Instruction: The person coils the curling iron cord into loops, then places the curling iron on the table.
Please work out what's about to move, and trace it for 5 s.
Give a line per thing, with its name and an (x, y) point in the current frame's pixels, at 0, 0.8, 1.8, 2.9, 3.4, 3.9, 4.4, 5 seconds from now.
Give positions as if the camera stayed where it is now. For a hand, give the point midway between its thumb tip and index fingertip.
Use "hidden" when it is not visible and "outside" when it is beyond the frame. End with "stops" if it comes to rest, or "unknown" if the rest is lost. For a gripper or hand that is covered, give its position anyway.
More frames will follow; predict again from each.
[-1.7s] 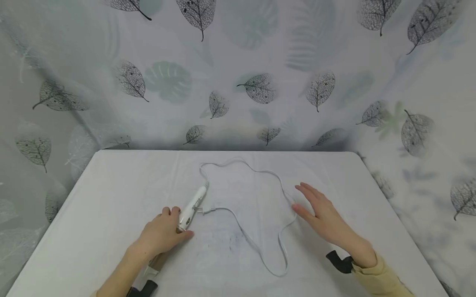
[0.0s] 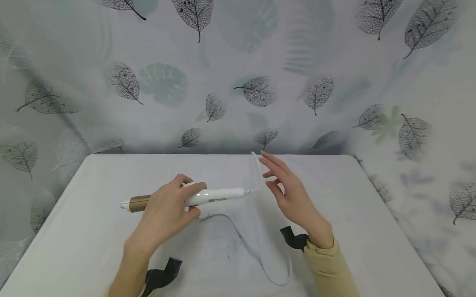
white and gold curling iron with cord: (187, 199) (199, 203) (182, 197) (185, 204) (189, 213) (192, 214) (191, 207) (185, 202)
left hand: (201, 200) (220, 203) (199, 196) (203, 206) (206, 217) (216, 219) (216, 209) (209, 199)
right hand: (266, 172) (238, 186) (227, 210) (240, 202) (245, 205) (250, 194) (241, 192) (234, 205)

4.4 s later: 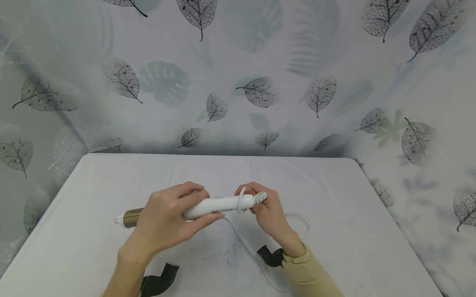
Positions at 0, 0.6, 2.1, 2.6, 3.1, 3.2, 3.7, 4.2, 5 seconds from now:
white and gold curling iron with cord: (190, 210) (185, 205) (175, 203) (177, 209) (186, 217) (189, 218) (195, 224) (198, 220) (196, 208)
left hand: (217, 213) (210, 201) (200, 196) (204, 205) (215, 218) (217, 222) (219, 233) (220, 228) (218, 209)
right hand: (243, 194) (235, 208) (237, 207) (238, 206) (243, 198) (245, 197) (245, 206) (243, 208) (242, 195)

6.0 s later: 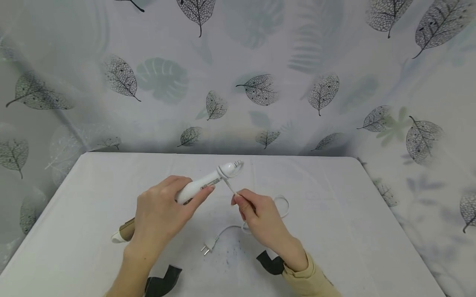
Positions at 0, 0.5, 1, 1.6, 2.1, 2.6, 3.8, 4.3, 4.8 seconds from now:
white and gold curling iron with cord: (181, 199) (174, 197) (171, 196) (170, 198) (178, 208) (184, 221) (195, 225) (197, 222) (194, 216)
left hand: (203, 191) (196, 192) (191, 189) (190, 196) (202, 205) (211, 223) (216, 235) (218, 230) (218, 217)
right hand: (235, 204) (234, 210) (240, 199) (239, 198) (244, 198) (241, 200) (243, 204) (242, 203) (239, 200)

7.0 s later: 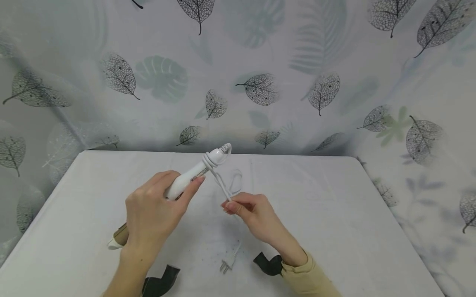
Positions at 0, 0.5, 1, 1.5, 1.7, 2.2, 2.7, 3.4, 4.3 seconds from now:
white and gold curling iron with cord: (173, 192) (171, 195) (169, 206) (181, 216) (186, 219) (189, 222) (193, 225) (200, 222) (200, 219)
left hand: (193, 183) (192, 186) (193, 204) (205, 217) (210, 223) (213, 229) (216, 234) (219, 230) (221, 221)
right hand: (226, 208) (226, 212) (228, 211) (236, 206) (239, 204) (241, 201) (248, 201) (246, 202) (239, 197)

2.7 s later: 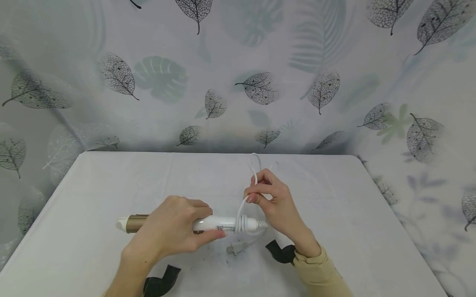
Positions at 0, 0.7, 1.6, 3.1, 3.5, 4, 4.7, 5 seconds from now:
white and gold curling iron with cord: (193, 224) (199, 221) (200, 219) (190, 204) (188, 199) (172, 190) (169, 190) (167, 189)
left hand: (216, 233) (218, 229) (220, 220) (209, 199) (207, 192) (189, 184) (188, 182) (184, 186)
right hand: (247, 200) (245, 201) (238, 197) (227, 213) (227, 205) (214, 224) (235, 229) (241, 210)

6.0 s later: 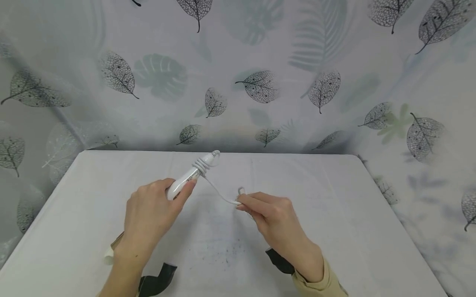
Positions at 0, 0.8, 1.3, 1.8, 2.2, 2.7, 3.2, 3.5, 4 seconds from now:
white and gold curling iron with cord: (168, 197) (180, 221) (192, 232) (201, 239) (208, 231) (205, 216) (198, 208) (195, 206) (188, 195)
left hand: (186, 194) (205, 221) (217, 239) (219, 248) (227, 239) (226, 215) (217, 206) (215, 202) (205, 191)
right hand: (241, 207) (237, 208) (240, 198) (248, 199) (249, 200) (246, 200) (236, 209) (236, 207) (241, 205)

